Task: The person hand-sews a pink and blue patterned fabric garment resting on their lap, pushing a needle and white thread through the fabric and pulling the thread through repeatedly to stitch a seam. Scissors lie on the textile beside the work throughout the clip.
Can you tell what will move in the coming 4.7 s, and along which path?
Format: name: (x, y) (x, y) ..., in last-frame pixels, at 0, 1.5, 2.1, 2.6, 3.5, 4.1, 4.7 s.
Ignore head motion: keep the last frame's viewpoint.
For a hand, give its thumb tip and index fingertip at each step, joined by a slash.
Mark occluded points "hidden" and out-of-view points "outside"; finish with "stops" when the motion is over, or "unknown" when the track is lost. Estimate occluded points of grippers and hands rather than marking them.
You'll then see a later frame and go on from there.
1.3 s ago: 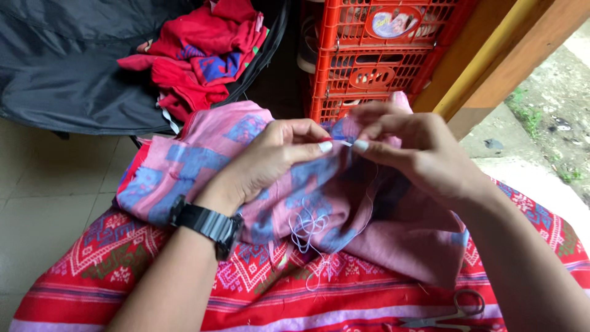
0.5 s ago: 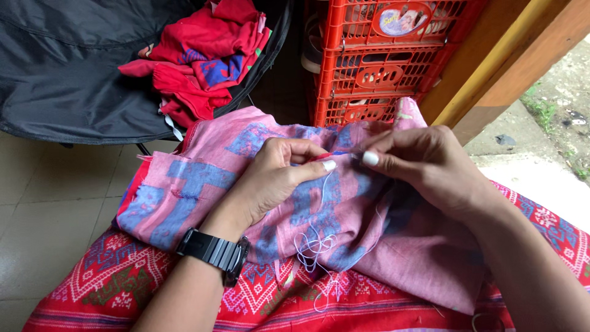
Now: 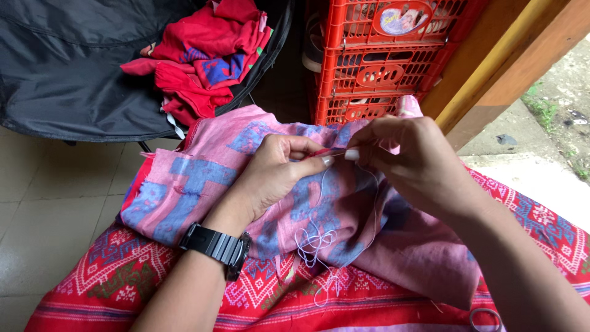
right hand: (355, 154)/(348, 147) (361, 159)/(360, 162) (353, 163)/(353, 158) (351, 166)/(351, 162) (351, 161)/(348, 162) (352, 164)/(344, 162) (365, 152)/(363, 145)

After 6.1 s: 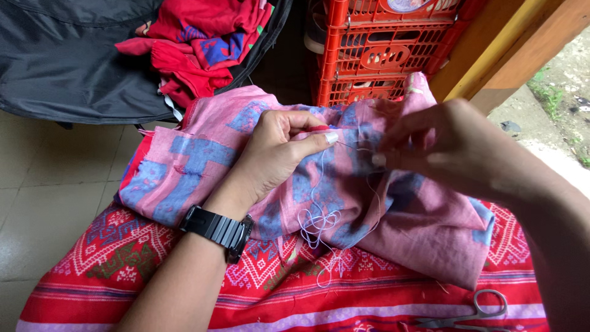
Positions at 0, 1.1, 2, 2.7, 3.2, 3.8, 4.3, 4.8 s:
sewing needle with white thread: (355, 148) (348, 138) (346, 141) (343, 145) stops
right hand: (377, 156)/(381, 150) (367, 140)/(362, 140) (359, 144)/(354, 143) (354, 148)/(351, 150) (355, 148)/(351, 147) (357, 149)/(353, 147) (356, 155)/(352, 150) (354, 153)/(348, 147)

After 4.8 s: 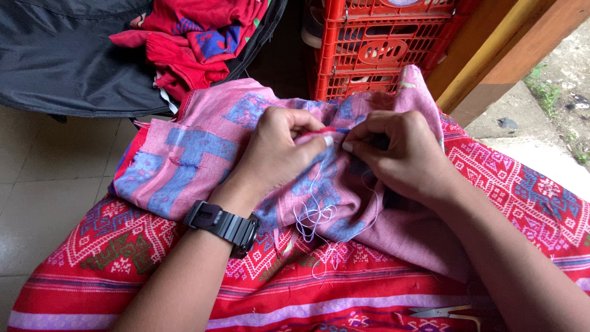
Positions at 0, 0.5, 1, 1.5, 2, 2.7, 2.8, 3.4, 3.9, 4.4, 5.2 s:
left hand: (327, 141)/(327, 140) (325, 144)/(327, 142) (329, 145)/(329, 144) (331, 139)/(338, 135) (334, 140)/(328, 118) (333, 157)/(329, 155) (335, 172)/(329, 166) (329, 138)/(337, 140) (327, 135)/(333, 135) (331, 146)/(332, 147) (329, 144)/(338, 141)

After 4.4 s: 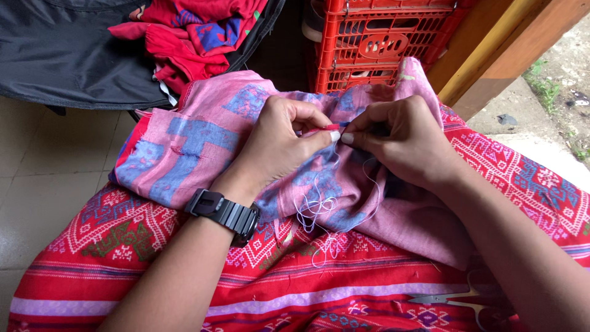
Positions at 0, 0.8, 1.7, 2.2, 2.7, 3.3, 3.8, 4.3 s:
pink and blue patterned garment: (311, 172) (310, 171) (313, 171) (299, 153) (306, 172) (299, 161) (308, 166) (302, 169)
sewing needle with white thread: (341, 136) (345, 133) (349, 127) (331, 137) (333, 137) (327, 143) (329, 147) (329, 139)
left hand: (333, 137)/(335, 137) (332, 134)/(341, 131) (336, 133)/(349, 130) (322, 125)/(333, 120) (322, 119)/(333, 120) (314, 123)/(330, 118) (318, 125)/(329, 121) (319, 129)/(334, 124)
right hand: (349, 142)/(350, 137) (354, 134)/(352, 137) (357, 130)/(357, 113) (298, 199)/(293, 206) (334, 149)/(341, 141) (305, 209)/(306, 204) (305, 262)/(289, 266) (319, 162)/(312, 159)

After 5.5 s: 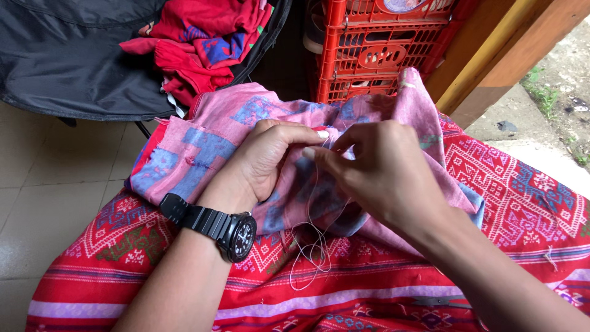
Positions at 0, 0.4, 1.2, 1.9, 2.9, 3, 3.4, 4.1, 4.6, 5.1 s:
sewing needle with white thread: (325, 148) (327, 145) (325, 148) (332, 146) (331, 138) (335, 136) (358, 127) (347, 142) (347, 142) (339, 148)
left hand: (317, 134)/(330, 131) (316, 134)/(328, 130) (319, 136)/(334, 133) (319, 138)/(330, 136) (318, 131)/(328, 132) (317, 129)/(331, 128) (324, 130)/(337, 126) (325, 137)/(325, 146) (325, 145)/(325, 144) (328, 148)/(326, 147)
right hand: (323, 157)/(333, 162) (301, 215)/(305, 217) (320, 158)/(329, 162) (319, 155)/(331, 160) (331, 157)/(316, 155) (344, 146)/(322, 137) (380, 133)/(377, 126) (367, 145)/(364, 140) (367, 144)/(367, 144) (354, 150)/(352, 150)

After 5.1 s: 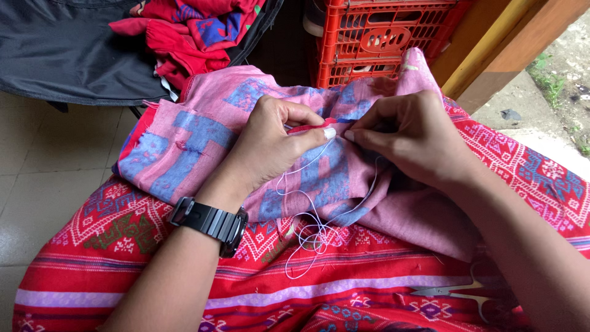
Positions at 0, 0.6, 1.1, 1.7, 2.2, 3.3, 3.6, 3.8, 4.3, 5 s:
left hand: (329, 134)/(328, 134) (328, 131)/(334, 129) (334, 130)/(341, 123) (325, 127)/(327, 128) (324, 126)/(328, 128) (327, 133)/(324, 134) (329, 131)/(325, 131) (326, 131)/(330, 132) (328, 130)/(340, 122) (331, 126)/(341, 121)
right hand: (357, 137)/(355, 137) (356, 129)/(353, 130) (357, 128)/(352, 130) (354, 131)/(352, 132) (354, 125)/(352, 124) (349, 138)/(347, 138) (347, 139)/(345, 138) (350, 132)/(347, 132) (355, 127)/(349, 128) (352, 130)/(348, 134)

